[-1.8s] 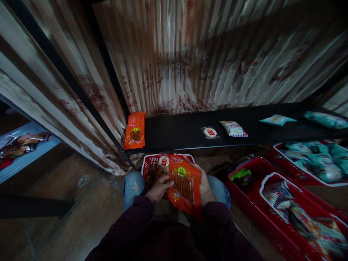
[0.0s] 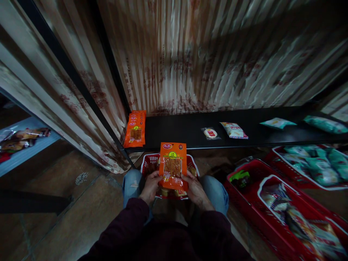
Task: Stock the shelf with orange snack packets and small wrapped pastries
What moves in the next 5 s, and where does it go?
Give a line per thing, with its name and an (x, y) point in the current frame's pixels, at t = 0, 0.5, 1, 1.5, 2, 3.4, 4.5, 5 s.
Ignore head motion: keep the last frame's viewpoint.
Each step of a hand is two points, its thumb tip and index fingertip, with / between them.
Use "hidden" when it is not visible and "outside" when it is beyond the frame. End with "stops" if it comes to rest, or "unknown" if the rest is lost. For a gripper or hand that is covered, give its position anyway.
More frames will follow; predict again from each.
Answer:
orange snack packet: (173, 167) (170, 167) (168, 166) (160, 164) (156, 170) (165, 165) (147, 149) (142, 141)
left hand: (165, 177)/(164, 174) (164, 177)/(162, 173) (162, 176)/(156, 166) (162, 172)/(162, 167) unknown
right hand: (181, 175)/(180, 169) (177, 176)/(177, 169) (175, 175)/(175, 168) (163, 178)/(161, 171) (163, 180)/(160, 173) (172, 171)/(167, 169) (151, 154)/(150, 153) (145, 146)/(145, 145)

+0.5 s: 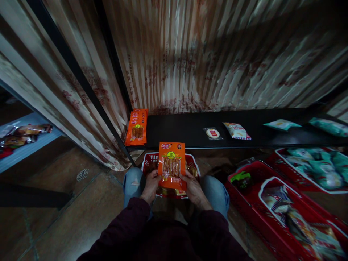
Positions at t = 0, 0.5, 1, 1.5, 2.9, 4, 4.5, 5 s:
orange snack packet: (172, 166) (170, 165) (162, 164) (157, 169) (166, 164) (149, 148) (143, 139) (140, 135)
left hand: (165, 176)/(164, 173) (163, 176)/(158, 165) (164, 172)/(163, 166) unknown
right hand: (179, 176)/(179, 169) (177, 174)/(176, 168) (164, 177)/(163, 170) (164, 179)/(161, 172) (174, 171)/(169, 168) (152, 153)/(151, 152) (147, 144)/(146, 144) (144, 139)/(142, 139)

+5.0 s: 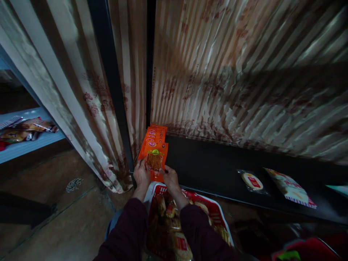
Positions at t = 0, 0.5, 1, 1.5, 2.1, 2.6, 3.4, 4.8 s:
orange snack packet: (155, 161) (152, 160) (151, 158) (151, 157) (151, 158) (151, 157) (152, 156) (152, 153)
left hand: (145, 165)/(147, 159) (145, 164)/(145, 156) (151, 162)/(149, 154) (154, 161)/(147, 153) (154, 162)/(147, 153) (154, 161)/(147, 153) (155, 161)/(148, 152) (156, 158)/(152, 150)
right hand: (159, 169)/(156, 167) (158, 167)/(156, 166) (158, 167)/(156, 164) (161, 162)/(162, 158) (159, 160)/(158, 159) (158, 158)/(157, 160) (160, 157)/(159, 159) (161, 155)/(164, 149)

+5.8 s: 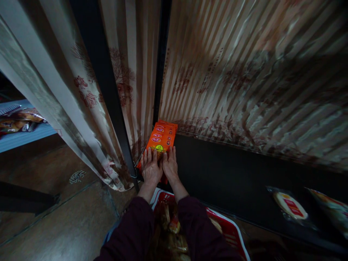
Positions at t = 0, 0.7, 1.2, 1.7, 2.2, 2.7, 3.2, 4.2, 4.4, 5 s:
left hand: (160, 160)/(155, 151) (160, 159)/(157, 150) (160, 159)/(159, 150) (162, 159)/(159, 149) (163, 162)/(164, 153) (171, 196)/(179, 187) outside/(185, 244) outside/(181, 247) outside/(186, 249) outside/(181, 252)
right hand: (166, 153)/(171, 148) (170, 149)/(173, 146) (171, 145)/(173, 142) (172, 139)/(174, 138) (169, 162)/(170, 158) (177, 200)/(168, 190) outside/(208, 256) outside outside outside/(209, 255)

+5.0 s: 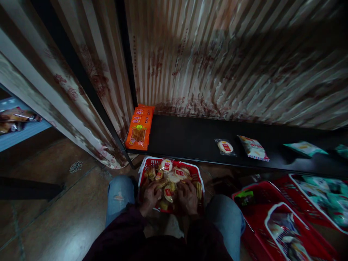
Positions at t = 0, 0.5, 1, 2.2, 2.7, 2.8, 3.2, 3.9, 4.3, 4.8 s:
small yellow wrapped pastry: (159, 175) (159, 175) (163, 184) (171, 190) (172, 190) (173, 190) (174, 188) (173, 188) stops
left hand: (159, 190)/(162, 186) (156, 177)/(155, 178) (162, 175)/(160, 179) (165, 185)/(165, 183) (166, 188)/(167, 183) (166, 189)/(167, 183) (169, 192)/(170, 187) stops
right hand: (181, 189)/(180, 184) (181, 189)/(179, 185) (166, 198)/(166, 184) (177, 192)/(172, 189) (177, 193)/(174, 189) (177, 193)/(174, 190) (179, 192)/(176, 187) (176, 192)/(174, 189) (171, 191)/(173, 187) (169, 191)/(171, 187)

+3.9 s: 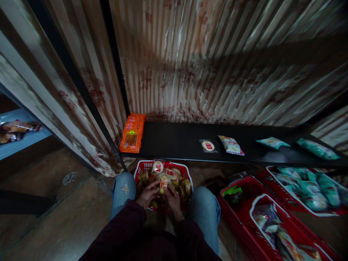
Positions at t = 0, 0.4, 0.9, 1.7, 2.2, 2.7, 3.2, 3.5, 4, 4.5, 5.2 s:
small yellow wrapped pastry: (163, 185) (162, 184) (162, 184) (161, 181) (159, 168) (159, 161) (158, 155) stops
left hand: (160, 189)/(160, 182) (160, 189)/(160, 185) (160, 189)/(159, 184) (159, 186)/(159, 181) (157, 175)/(157, 171) (156, 167)/(156, 163) (156, 162)/(156, 158) stops
right hand: (165, 187)/(164, 186) (161, 187)/(163, 185) (159, 187)/(162, 184) (163, 184)/(163, 181) (161, 173)/(162, 168) (159, 167)/(161, 161) (159, 161)/(160, 156) (157, 160)/(158, 155) (157, 159)/(158, 155) stops

